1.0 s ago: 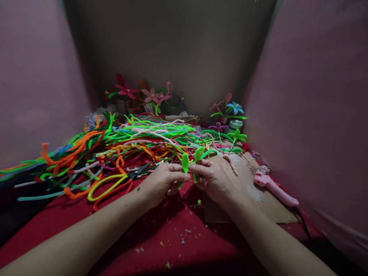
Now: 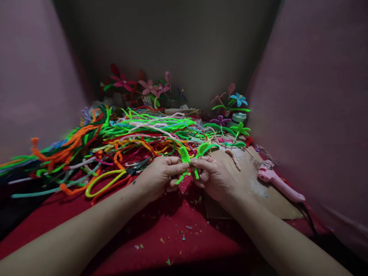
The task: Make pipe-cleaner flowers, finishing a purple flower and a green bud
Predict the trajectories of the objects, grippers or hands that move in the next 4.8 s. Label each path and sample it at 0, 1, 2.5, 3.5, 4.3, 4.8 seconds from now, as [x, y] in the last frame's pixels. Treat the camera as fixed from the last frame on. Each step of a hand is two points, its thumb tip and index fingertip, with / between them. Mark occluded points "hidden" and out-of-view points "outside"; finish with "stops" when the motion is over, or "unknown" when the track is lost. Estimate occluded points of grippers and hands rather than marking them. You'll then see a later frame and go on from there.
green pipe-cleaner petal: [185, 159] [186, 162] [186, 160] [166, 143] [171, 147] [171, 146]
green pipe-cleaner petal: [201, 153] [200, 156] [212, 183] stops
pink hot glue gun: [271, 176] [271, 176] [285, 170] [210, 144] stops
left hand: [191, 165]/[182, 173] [193, 169]/[187, 177] [192, 167]/[180, 176] [170, 148]/[160, 155] [175, 153]/[164, 161] [174, 152]/[164, 159]
right hand: [191, 161]/[197, 165] [189, 167]/[192, 165] [274, 181]/[269, 171] [206, 154]/[204, 163] [205, 153]/[208, 169] [205, 154]/[211, 171]

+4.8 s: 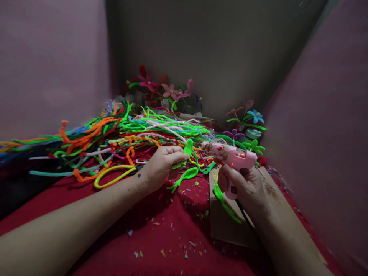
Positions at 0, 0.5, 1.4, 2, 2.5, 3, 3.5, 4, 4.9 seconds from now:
right hand: [223, 166]/[226, 185] [223, 165]/[226, 185] [222, 167]/[219, 178] [222, 168]/[227, 187] [222, 171]/[228, 188] [221, 168]/[219, 180] [223, 170]/[227, 187] stops

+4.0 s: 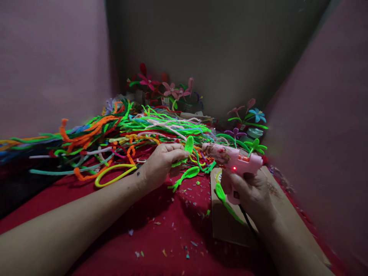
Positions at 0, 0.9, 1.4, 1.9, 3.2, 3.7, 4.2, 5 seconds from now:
green pipe-cleaner petal: [189, 149] [188, 147] [200, 165] [200, 193] [192, 189] stops
pink hot glue gun: [237, 161] [237, 163] [252, 157] [259, 173] [256, 176] [257, 176] [261, 176] [281, 169]
left hand: [191, 155]/[180, 161] [191, 153]/[179, 159] [202, 172]/[190, 180] [202, 196]/[192, 200] unknown
right hand: [226, 171]/[231, 188] [225, 172]/[230, 188] [241, 163]/[240, 153] [256, 179]/[251, 162] [256, 186]/[263, 163] [254, 189]/[265, 161] [259, 186]/[266, 161] [273, 179]/[274, 158]

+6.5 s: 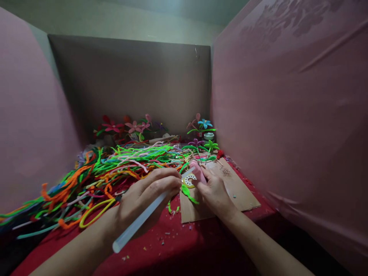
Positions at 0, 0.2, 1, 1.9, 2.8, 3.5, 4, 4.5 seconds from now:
green pipe-cleaner petal: [170, 206] [170, 206] [170, 206] [170, 206] [171, 175] [165, 170] stops
pink hot glue gun: [197, 171] [197, 172] [192, 170] hidden [211, 163] [191, 164] stops
long translucent glue stick: [153, 209] [156, 210] [164, 231] hidden [260, 167] [231, 164] stops
left hand: [175, 190]/[185, 183] [174, 194]/[185, 187] [172, 205]/[188, 188] [164, 172]/[167, 171] [171, 177]/[168, 182] [163, 173]/[158, 176] [162, 173]/[156, 178] [162, 175]/[159, 179]

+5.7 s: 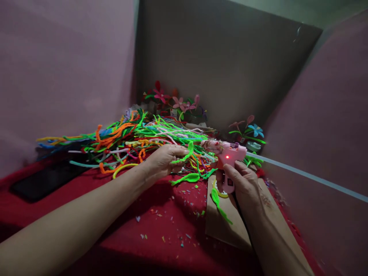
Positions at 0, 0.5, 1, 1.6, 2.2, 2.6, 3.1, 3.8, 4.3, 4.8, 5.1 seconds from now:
pink hot glue gun: [229, 153] [226, 157] [226, 161] [224, 164] [224, 165] [224, 167] [226, 166] [224, 168] [224, 169] [254, 174] [262, 195]
long translucent glue stick: [305, 174] [287, 175] [282, 176] [275, 178] [272, 178] [274, 179] [275, 180] [272, 181] [271, 181] [275, 230] [251, 249]
right hand: [223, 165]/[224, 170] [222, 170]/[223, 175] [222, 174]/[222, 178] [220, 177]/[225, 188] [220, 176]/[224, 190] [219, 180]/[219, 191] [220, 178]/[219, 185] [218, 182]/[219, 191] [218, 183]/[217, 186] [247, 190]/[252, 173] [269, 208]/[265, 191]

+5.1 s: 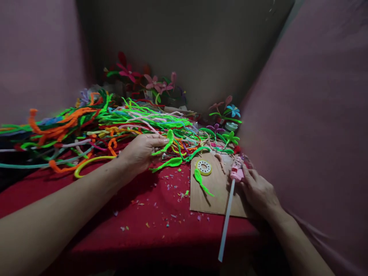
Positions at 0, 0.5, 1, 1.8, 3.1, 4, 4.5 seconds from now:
green pipe-cleaner petal: [170, 140] [172, 143] [177, 149] [179, 152] [180, 153] [177, 151] [180, 150]
green pipe-cleaner petal: [200, 180] [200, 180] [194, 174] [190, 153] [185, 154] stops
long translucent glue stick: [228, 215] [235, 208] [230, 186] stops
left hand: [171, 144]/[167, 142] [175, 146]/[169, 146] [179, 151]/[173, 153] [178, 155]/[173, 161] [180, 156]/[176, 162] [179, 153]/[174, 161] [183, 154]/[179, 158]
right hand: [242, 179]/[240, 165] [246, 176]/[241, 167] [196, 173]/[196, 177] [187, 151]/[189, 156] [186, 153]/[186, 158] [182, 152]/[182, 160] [179, 156]/[179, 163]

